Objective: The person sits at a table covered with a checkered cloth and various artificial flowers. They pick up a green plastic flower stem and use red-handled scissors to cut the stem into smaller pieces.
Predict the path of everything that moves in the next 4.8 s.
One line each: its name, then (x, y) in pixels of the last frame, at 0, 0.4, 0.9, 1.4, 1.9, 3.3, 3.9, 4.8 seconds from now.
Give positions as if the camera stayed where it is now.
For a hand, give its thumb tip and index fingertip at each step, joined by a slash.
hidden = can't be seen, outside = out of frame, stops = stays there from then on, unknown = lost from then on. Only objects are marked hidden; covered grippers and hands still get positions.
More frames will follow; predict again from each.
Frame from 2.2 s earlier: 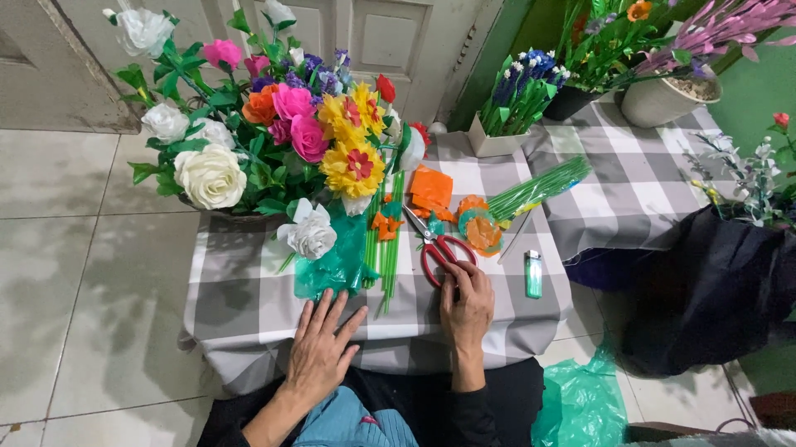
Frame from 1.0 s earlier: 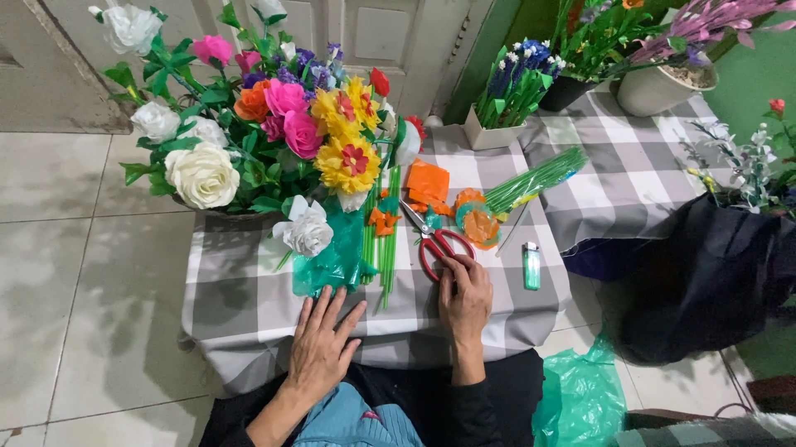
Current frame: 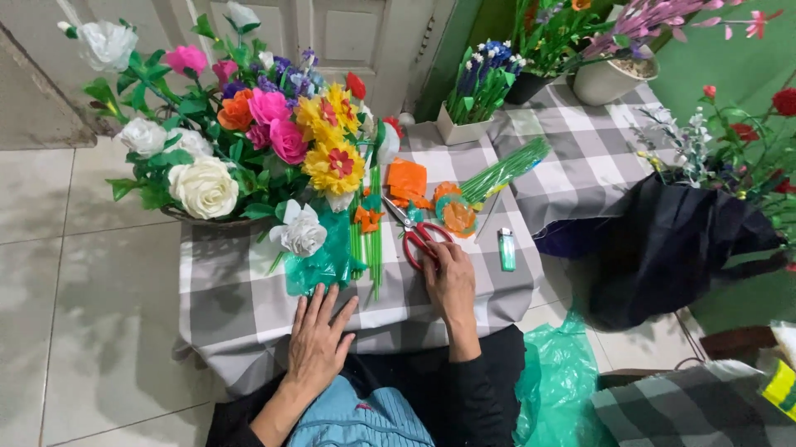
left hand: (351, 334)/(356, 297) (350, 338)/(355, 300) (349, 340)/(355, 300) (347, 337)/(354, 299) (348, 338)/(356, 304) (324, 377)/(334, 354) (327, 363)/(331, 344) (335, 340)/(332, 326)
right hand: (426, 257)/(429, 242) (426, 259)/(430, 242) (438, 333)/(428, 325) (430, 353)/(421, 344) (426, 364)/(417, 354) (406, 364)/(396, 363) (397, 361)/(394, 357) (393, 355)/(394, 355)

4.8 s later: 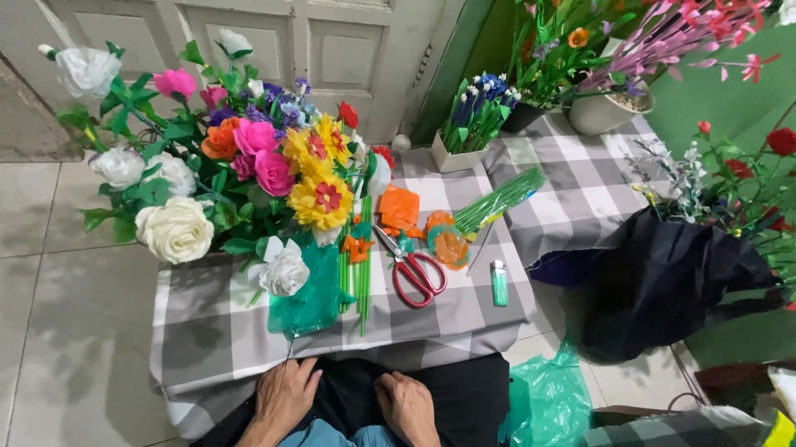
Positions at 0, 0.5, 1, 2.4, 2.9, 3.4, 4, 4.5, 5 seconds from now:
red-handled scissors: (405, 263) (405, 263) (405, 263) (405, 263) (405, 263) (405, 265) (430, 275) (434, 238) (429, 244)
left hand: (318, 373)/(316, 357) (305, 399)/(316, 390) (269, 416)/(270, 395) (275, 420)/(274, 394) (267, 388)/(274, 374) (280, 323)/(288, 308) (282, 316)/(279, 305) (279, 313)/(283, 300) (329, 307)/(339, 293)
right hand: (378, 391)/(379, 390) (377, 400)/(376, 395) (430, 364)/(426, 358) (427, 366)/(426, 353) (418, 296)/(422, 275) (413, 287)/(423, 270) (435, 285)/(435, 286) (427, 252)/(420, 244) (417, 252)/(419, 248)

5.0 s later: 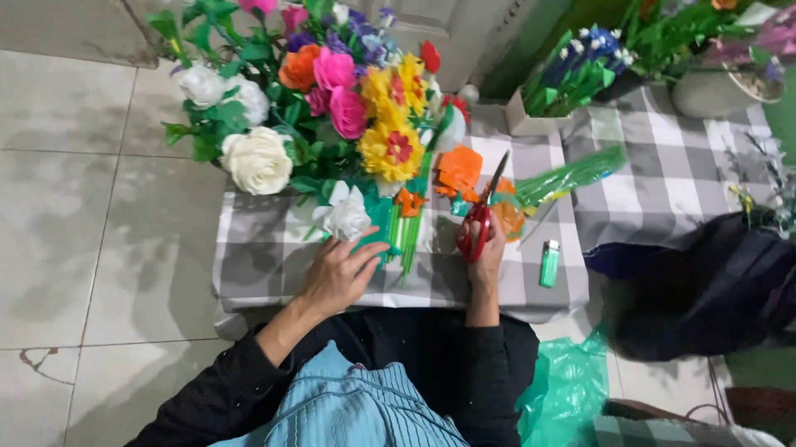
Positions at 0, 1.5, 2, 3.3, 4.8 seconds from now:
red-handled scissors: (483, 211) (487, 218) (484, 218) (484, 217) (475, 241)
green plastic flower stem: (414, 223) (414, 223) (414, 223) (426, 209) (410, 293)
left hand: (375, 258)/(387, 246) (376, 186)/(364, 185) (415, 224)/(404, 217) (405, 223)/(406, 227) (414, 294)/(414, 284)
right hand: (469, 218)/(472, 214) (472, 222)/(477, 220) (468, 224)/(473, 220) (468, 224)/(473, 220) (440, 246)/(462, 238)

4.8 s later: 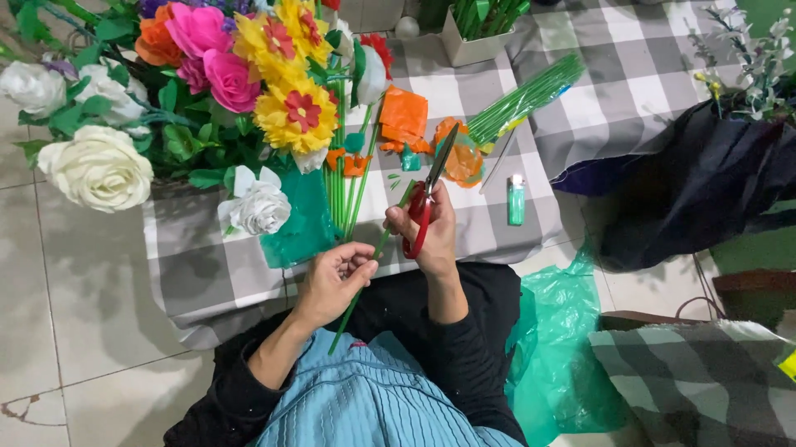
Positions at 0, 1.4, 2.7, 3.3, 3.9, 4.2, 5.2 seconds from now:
red-handled scissors: (427, 195) (434, 207) (412, 224) (412, 229) (447, 180) (442, 167) (463, 179)
green plastic flower stem: (372, 264) (353, 263) (352, 308) (339, 318) (364, 249) (356, 223) (387, 261)
left hand: (375, 265)/(375, 253) (366, 252)/(365, 241) (382, 245)/(383, 241) (381, 241)/(382, 243) (353, 271)/(355, 253) (311, 272)/(312, 257) (386, 294)/(387, 267)
right hand: (388, 209)/(412, 194) (399, 220)/(414, 204) (383, 226)/(402, 213) (383, 231)/(403, 218) (412, 180)/(434, 178) (411, 167)/(432, 170) (425, 179)/(447, 176)

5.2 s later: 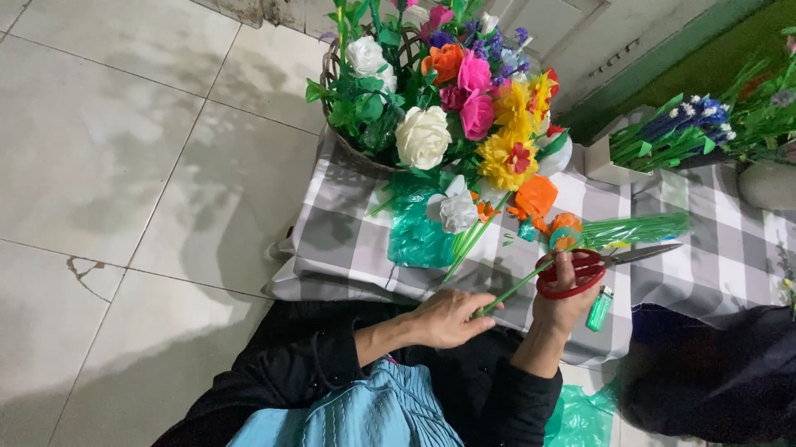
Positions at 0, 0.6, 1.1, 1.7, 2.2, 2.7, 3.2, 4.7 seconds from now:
red-handled scissors: (595, 263) (544, 284) (549, 304) (545, 304) (554, 296) (541, 304) (557, 300) (629, 323)
green plastic flower stem: (504, 298) (465, 322) (473, 337) (473, 336) (475, 326) (476, 315) (480, 329) (534, 333)
left hand: (493, 324)/(494, 303) (478, 313)/(481, 306) (482, 331)/(490, 323) (486, 332)/(479, 344) (482, 325)/(485, 311) (483, 317)/(478, 308) (480, 331)/(479, 323) (460, 377)/(463, 370)
right hand: (561, 248)/(578, 255) (504, 274)/(529, 275) (514, 291)/(536, 293) (515, 291)/(532, 293) (518, 287)/(541, 289) (516, 303)/(527, 291) (520, 291)/(543, 286) (590, 304)/(606, 312)

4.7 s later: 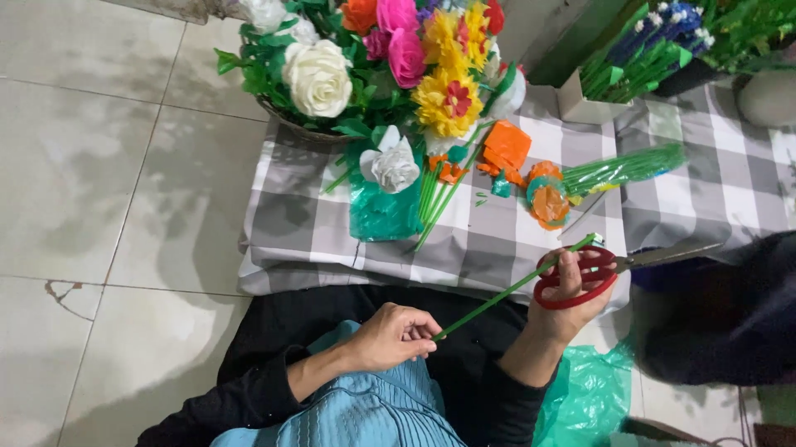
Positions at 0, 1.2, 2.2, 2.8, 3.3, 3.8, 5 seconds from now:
red-handled scissors: (609, 266) (537, 253) (474, 306) (466, 301) stops
green plastic flower stem: (510, 292) (521, 220) (513, 152) (524, 158) (524, 162) stops
left hand: (438, 349)/(441, 341) (448, 306)/(458, 286) (471, 270)/(469, 244) (462, 271)/(457, 240) stops
right hand: (565, 252)/(585, 257) (496, 247)/(520, 244) (463, 316)/(459, 296) (453, 316)/(456, 302) (454, 312)/(456, 305) (456, 311)/(456, 305) (460, 308)/(456, 304)

